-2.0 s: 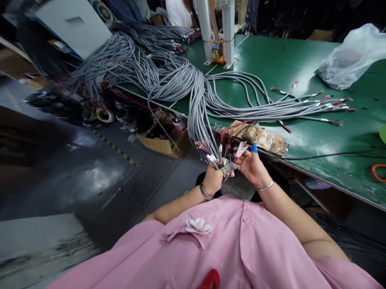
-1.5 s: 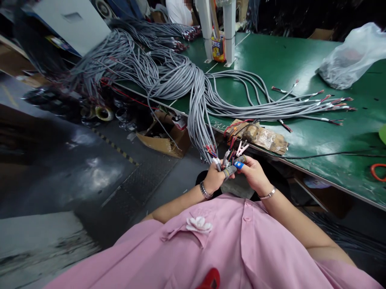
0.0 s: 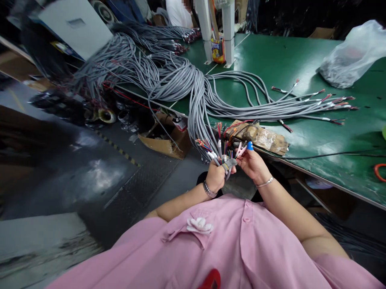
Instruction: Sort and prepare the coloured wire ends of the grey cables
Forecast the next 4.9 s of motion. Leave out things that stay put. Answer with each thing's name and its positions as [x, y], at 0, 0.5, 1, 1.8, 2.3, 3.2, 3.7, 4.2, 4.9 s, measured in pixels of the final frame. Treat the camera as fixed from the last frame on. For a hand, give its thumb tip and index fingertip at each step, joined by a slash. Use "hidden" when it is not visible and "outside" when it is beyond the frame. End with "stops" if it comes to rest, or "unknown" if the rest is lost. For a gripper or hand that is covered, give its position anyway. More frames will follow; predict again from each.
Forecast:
right hand: [248, 142]/[239, 148] [253, 143]/[240, 149] [248, 146]/[244, 151] [253, 143]/[241, 150] [249, 142]/[240, 148] [252, 143]/[242, 147] [234, 164]/[234, 164] [248, 153]/[241, 157] [247, 142]/[241, 146]

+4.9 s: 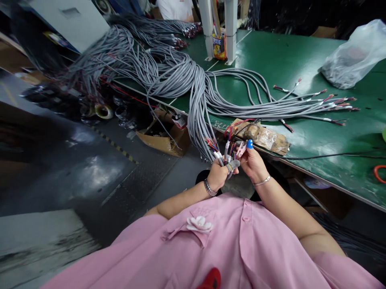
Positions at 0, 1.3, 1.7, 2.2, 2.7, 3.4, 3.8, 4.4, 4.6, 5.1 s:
left hand: [239, 161]/[234, 166] [236, 159]/[232, 165] [232, 160]/[229, 167] [233, 155]/[229, 163] [236, 157]/[232, 164] [238, 159]/[233, 165] [236, 159]/[232, 165] [228, 163]/[228, 158] [220, 157]/[222, 153] [216, 157]/[218, 154]
right hand: [248, 141]/[241, 146] [247, 143]/[242, 146] [254, 143]/[242, 149] [248, 142]/[241, 147] [247, 142]/[240, 146] [248, 142]/[242, 146] [251, 144]/[242, 150] [242, 156]/[239, 158] [227, 175]/[228, 169] [222, 176]/[222, 167]

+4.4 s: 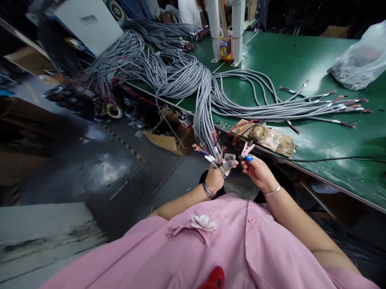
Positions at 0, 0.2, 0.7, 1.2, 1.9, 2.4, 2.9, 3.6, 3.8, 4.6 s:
bundle of grey cables with coloured wire ends: [210, 149] [209, 148] [208, 150] [207, 151] [203, 152] [204, 152] [205, 152] [204, 155] [202, 153] [206, 146]
left hand: [233, 163]/[233, 158] [225, 157]/[227, 153] [221, 156]/[223, 154] unknown
right hand: [246, 157]/[244, 158] [231, 175]/[232, 169] [227, 176]/[226, 166] [228, 177]/[227, 173] [235, 175]/[231, 168] [239, 172]/[235, 166] [236, 173]/[233, 166] [216, 177]/[215, 173] [221, 179]/[216, 177] [219, 165]/[216, 155]

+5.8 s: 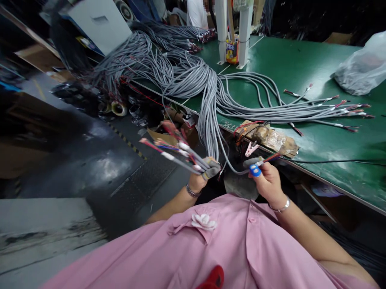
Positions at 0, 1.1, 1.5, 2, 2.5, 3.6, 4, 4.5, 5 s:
bundle of grey cables with coloured wire ends: [210, 149] [216, 149] [216, 151] [215, 149] [216, 147] [214, 148] [214, 148] [215, 144] [220, 142]
left hand: [217, 171]/[218, 168] [240, 165]/[238, 172] [241, 172]/[238, 174] [237, 163]/[237, 171] [236, 160]/[235, 170] [234, 161]/[234, 168] [233, 160]/[234, 165] [237, 161]/[235, 165] [246, 161]/[242, 164]
right hand: [252, 169]/[247, 169] [243, 170]/[242, 168] [239, 163]/[241, 164] [243, 165]/[244, 166] [242, 163]/[241, 164] [240, 163]/[240, 164] [239, 166]/[240, 168] [261, 154]/[250, 158] [263, 142]/[249, 149]

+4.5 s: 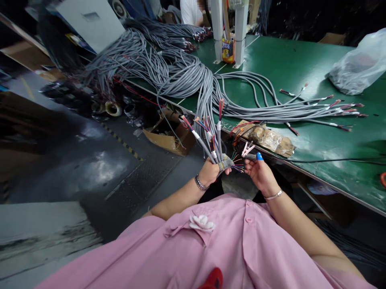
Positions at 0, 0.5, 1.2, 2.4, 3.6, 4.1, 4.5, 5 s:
left hand: [232, 161]/[231, 165] [242, 162]/[239, 165] [239, 165]/[236, 169] [239, 162]/[235, 169] [241, 161]/[239, 169] stops
right hand: [257, 154]/[247, 158] [258, 142]/[245, 149] [261, 144]/[245, 150] [252, 142]/[245, 147] [255, 141]/[244, 149] [259, 142]/[245, 148] [254, 144]/[246, 148] [253, 143]/[246, 147]

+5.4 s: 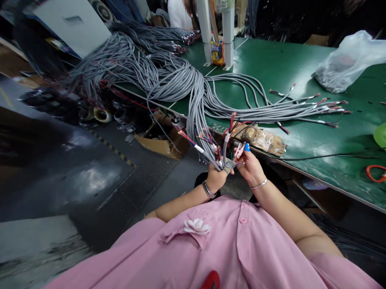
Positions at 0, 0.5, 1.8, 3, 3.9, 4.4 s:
right hand: [246, 143]/[238, 148] [250, 143]/[239, 148] [245, 143]/[240, 147] [234, 163]/[231, 165] [246, 144]/[239, 149] [247, 143]/[239, 148]

